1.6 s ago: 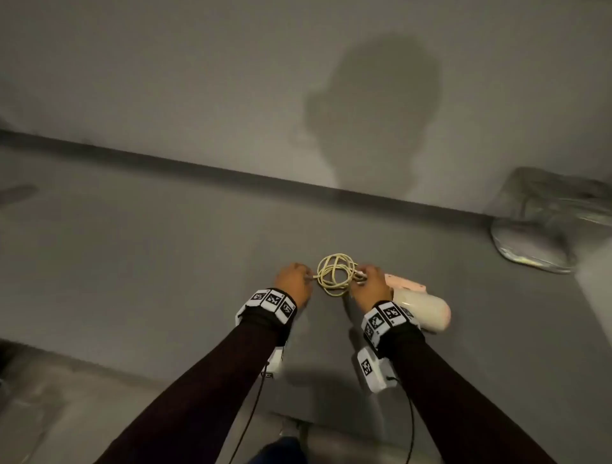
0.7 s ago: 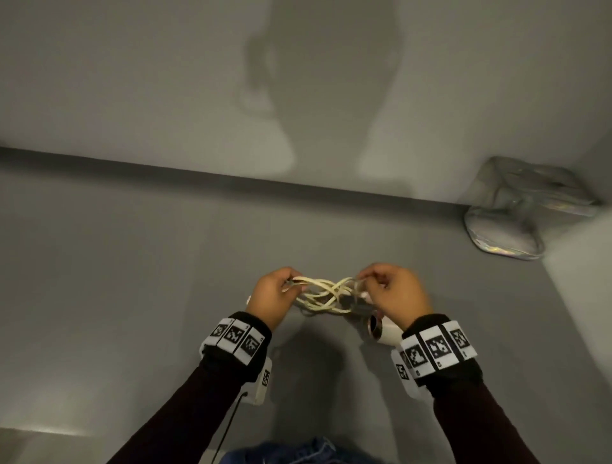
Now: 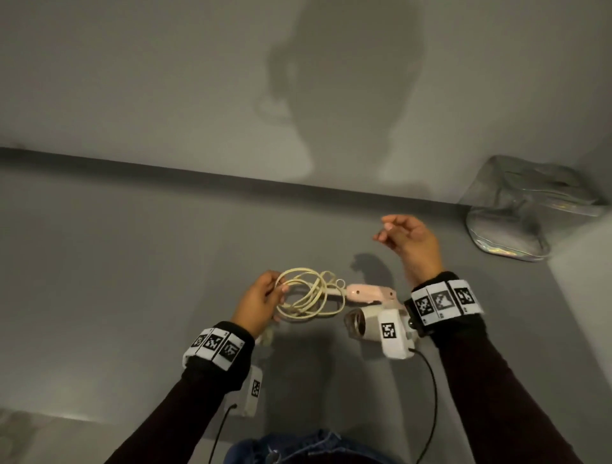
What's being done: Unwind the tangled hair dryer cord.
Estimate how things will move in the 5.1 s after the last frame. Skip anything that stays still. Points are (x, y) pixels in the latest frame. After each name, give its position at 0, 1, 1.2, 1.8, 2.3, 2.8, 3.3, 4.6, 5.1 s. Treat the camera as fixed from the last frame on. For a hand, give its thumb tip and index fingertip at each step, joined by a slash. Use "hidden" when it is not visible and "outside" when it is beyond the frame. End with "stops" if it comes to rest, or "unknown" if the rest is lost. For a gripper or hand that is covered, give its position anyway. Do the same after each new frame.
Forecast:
pink and white hair dryer: (371, 314) hidden hidden (349, 329) (408, 313) (401, 312) (407, 312) (455, 323) (431, 337)
cream power cord with plug: (309, 294) (330, 287) (325, 296) (296, 281) (262, 296) (292, 284) (297, 300) (247, 265) (269, 265)
left hand: (286, 285)/(289, 286) (300, 277)/(303, 284) (300, 287)/(304, 281) (272, 251)/(273, 253) (179, 297)/(184, 292) (327, 302)/(326, 292) (245, 260)/(243, 275) (192, 229)/(199, 230) (243, 227)/(248, 230)
right hand: (386, 225)/(383, 220) (371, 253)/(383, 250) (361, 257)/(363, 245) (327, 319)/(327, 285) (347, 310)/(343, 293) (333, 297)/(338, 303) (328, 311)/(329, 298) (354, 287)/(358, 276) (289, 240)/(283, 236)

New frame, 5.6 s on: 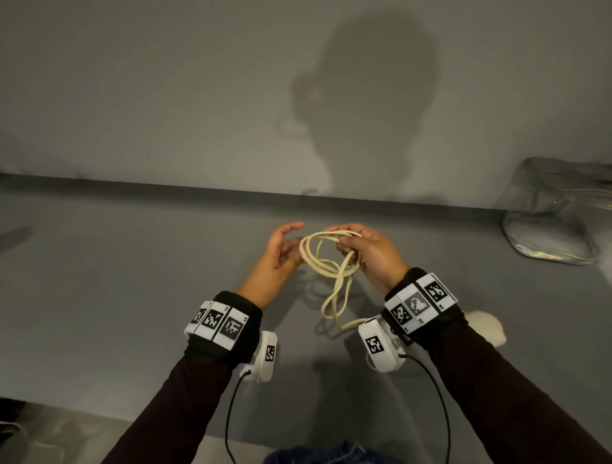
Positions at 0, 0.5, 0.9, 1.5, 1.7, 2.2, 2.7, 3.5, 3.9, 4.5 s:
cream power cord with plug: (331, 264) (329, 273) (331, 274) (330, 280) (333, 273) (308, 248) (305, 227) (310, 298) (318, 287) (294, 277)
left hand: (304, 253)/(308, 229) (302, 240)/(320, 259) (329, 262)/(297, 217) (322, 256)/(326, 232) (313, 249)/(317, 235) (294, 232)/(297, 221) (269, 223)/(280, 191) (260, 297)/(272, 286) (285, 316)/(304, 304) (211, 267)/(209, 271)
right hand: (340, 239)/(327, 232) (338, 239)/(325, 238) (328, 258)/(325, 243) (335, 270)/(338, 258) (356, 245)/(348, 256) (334, 314)/(319, 307) (367, 280)/(363, 234) (359, 309)/(379, 271) (358, 330)/(361, 307) (419, 251)/(416, 266)

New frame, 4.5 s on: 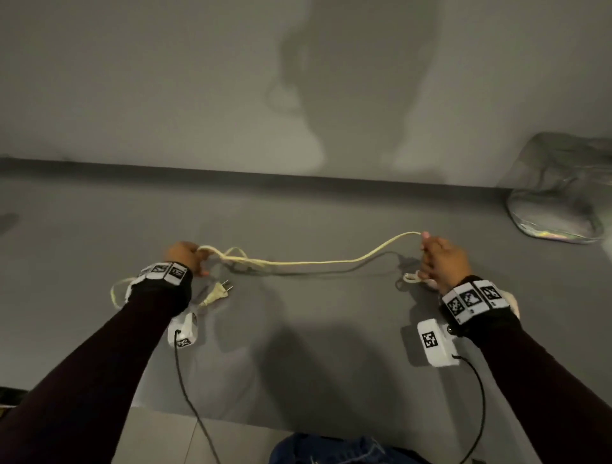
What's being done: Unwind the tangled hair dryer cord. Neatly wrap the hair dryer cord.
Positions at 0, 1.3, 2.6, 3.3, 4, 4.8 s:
pink and white hair dryer: (509, 302) (437, 310) (420, 315) (432, 314) (423, 312) (425, 318)
cream power cord with plug: (296, 262) (389, 273) (440, 255) (356, 254) (356, 190) (418, 257)
left hand: (210, 253)/(207, 257) (371, 277)/(382, 282) (419, 294)/(410, 291) (326, 262)/(306, 257) (282, 172)/(290, 152) (412, 221)/(437, 209)
right hand: (425, 234)/(422, 249) (506, 217)/(490, 209) (462, 210)/(448, 222) (420, 242)/(443, 246) (450, 206)/(460, 234) (447, 222)/(455, 253)

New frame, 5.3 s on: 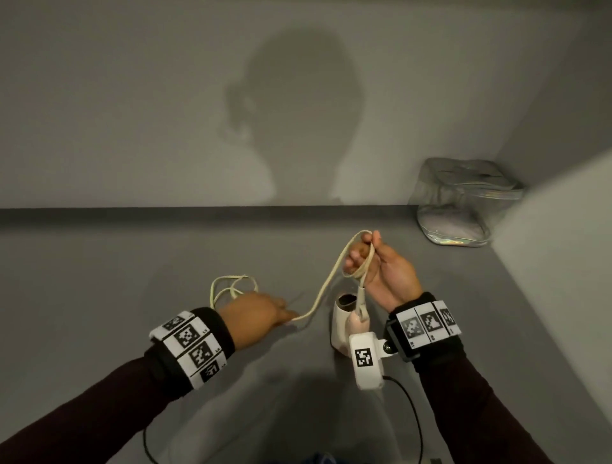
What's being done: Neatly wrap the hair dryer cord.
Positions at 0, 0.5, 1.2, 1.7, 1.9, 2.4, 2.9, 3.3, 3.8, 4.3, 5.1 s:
pink and white hair dryer: (348, 323) (340, 326) (332, 324) (331, 319) (329, 324) (326, 317) (334, 316) (326, 323) (321, 329) (322, 325) (322, 332)
cream power cord with plug: (331, 279) (323, 264) (315, 253) (321, 265) (310, 258) (305, 248) (331, 258) (319, 260) (303, 270) (308, 262) (294, 279)
left hand: (284, 318)/(298, 313) (327, 234)/(322, 241) (245, 250)/(246, 245) (312, 266)/(301, 268) (314, 253)/(300, 234) (257, 230)/(264, 240) (290, 351)/(294, 328) (292, 277)/(303, 279) (307, 235)/(312, 224) (281, 302)/(295, 284) (306, 263)/(289, 252)
right hand: (374, 232)/(365, 243) (350, 237)/(348, 265) (343, 235)/(341, 256) (330, 228)/(322, 247) (312, 231)/(300, 268) (322, 225)/(320, 246) (346, 222)/(335, 229) (317, 233)/(305, 242) (318, 235)/(314, 272) (324, 233)/(321, 257) (274, 292)/(284, 288)

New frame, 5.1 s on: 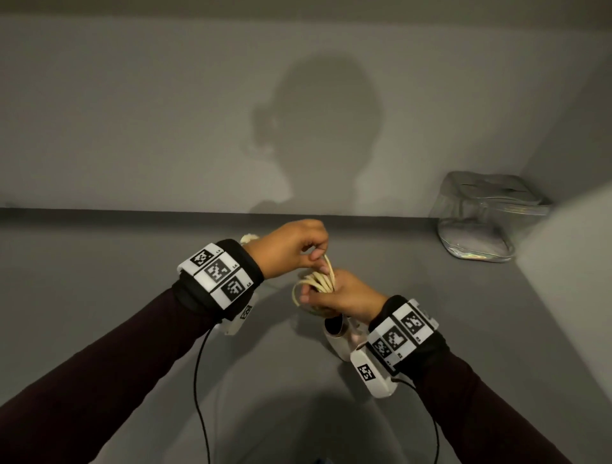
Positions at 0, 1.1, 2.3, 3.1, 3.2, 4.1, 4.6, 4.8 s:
cream power cord with plug: (318, 283) (318, 281) (346, 273) (349, 270) (348, 268) (352, 281) (355, 278) (356, 275)
left hand: (330, 269)/(315, 257) (313, 246)/(308, 267) (332, 237)/(347, 254) (335, 234)/(345, 243) (331, 236)/(340, 245) (339, 249)/(346, 261) (346, 244)/(348, 265) (344, 241)/(352, 255)
right hand: (298, 295)/(308, 292) (376, 227)/(373, 232) (361, 258)/(347, 259) (363, 221)/(362, 207) (378, 213)/(378, 201) (462, 181)/(450, 185) (383, 241)/(367, 236) (359, 261)/(349, 268)

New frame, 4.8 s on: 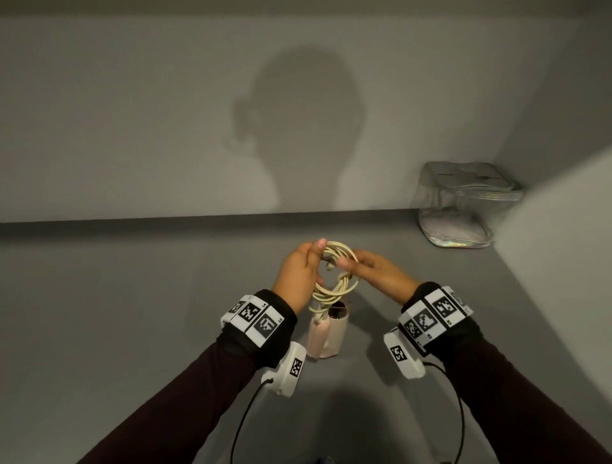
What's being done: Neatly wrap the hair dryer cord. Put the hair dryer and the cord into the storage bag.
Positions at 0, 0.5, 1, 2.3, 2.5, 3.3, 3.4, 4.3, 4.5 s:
pink and white hair dryer: (327, 333) (331, 335) (333, 335) (314, 326) (316, 328) (316, 325) (316, 327) (245, 401) (253, 405)
cream power cord with plug: (335, 272) (344, 274) (352, 273) (337, 269) (337, 268) (335, 272) (338, 260) (319, 323) (325, 324)
left hand: (321, 239)/(330, 252) (332, 238)/(350, 253) (342, 244)/(345, 264) (342, 289)/(336, 245) (328, 269)/(328, 240) (327, 250)/(343, 251) (325, 254)/(338, 255) (312, 304)/(312, 316) (318, 309)/(324, 314)
right hand: (337, 258)/(328, 265) (336, 277)/(338, 248) (422, 176)/(409, 178) (335, 262)/(332, 258) (336, 261)/(333, 263) (319, 250)/(319, 237) (328, 227)/(330, 221) (349, 327)/(353, 323) (368, 363)/(368, 362)

